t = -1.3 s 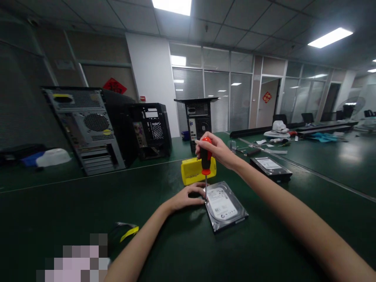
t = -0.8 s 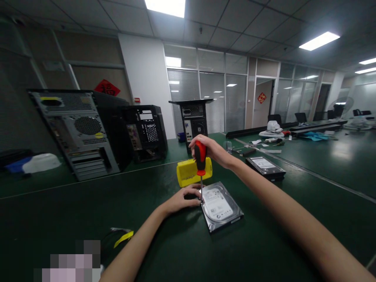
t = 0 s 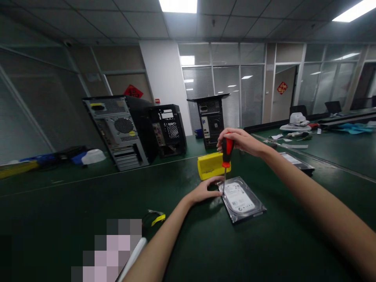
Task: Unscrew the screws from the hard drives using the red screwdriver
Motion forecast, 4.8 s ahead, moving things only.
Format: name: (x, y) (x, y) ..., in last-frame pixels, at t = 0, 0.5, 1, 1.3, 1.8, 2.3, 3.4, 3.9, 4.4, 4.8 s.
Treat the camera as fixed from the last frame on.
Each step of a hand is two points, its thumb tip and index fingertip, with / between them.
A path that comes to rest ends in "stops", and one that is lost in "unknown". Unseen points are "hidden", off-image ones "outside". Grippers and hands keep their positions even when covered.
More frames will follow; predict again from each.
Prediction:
left hand: (222, 195)/(225, 178) (223, 193)/(226, 179) (223, 194)/(227, 180) (223, 194)/(226, 181) (223, 192)/(227, 181) (223, 193)/(226, 181) (223, 188)/(227, 181) (215, 182)/(222, 178) stops
right hand: (225, 137)/(220, 140) (226, 138)/(217, 139) (211, 143)/(211, 147) (212, 138)/(210, 145) (213, 143)/(212, 146) (211, 144)/(209, 147) (210, 141)/(211, 143) (211, 140)/(203, 144) (214, 138)/(203, 143) (212, 144)/(207, 147)

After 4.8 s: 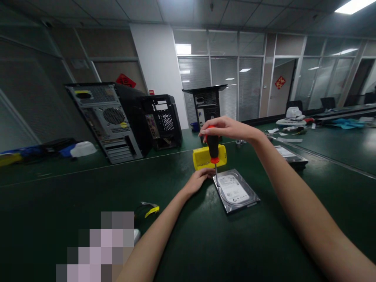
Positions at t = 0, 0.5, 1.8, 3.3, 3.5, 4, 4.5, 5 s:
left hand: (210, 176)/(217, 172) (211, 176)/(217, 172) (212, 176)/(217, 171) (218, 189)/(219, 185) (218, 190)/(219, 185) (217, 189)/(219, 185) (217, 189)/(219, 185) (217, 193)/(220, 185)
right hand: (206, 135)/(201, 138) (206, 136)/(205, 140) (212, 131)/(212, 134) (208, 129)/(208, 134) (210, 130)/(204, 133) (206, 135)/(208, 138) (209, 133)/(206, 136) (204, 136)/(209, 138)

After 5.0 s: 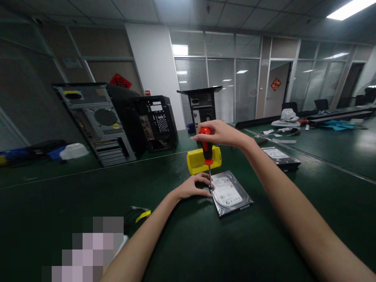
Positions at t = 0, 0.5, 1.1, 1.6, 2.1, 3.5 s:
right hand: (195, 139)/(202, 141) (201, 132)/(204, 142) (196, 134)/(201, 141) (196, 134)/(193, 139) (197, 136)/(189, 136) (197, 138)/(196, 142)

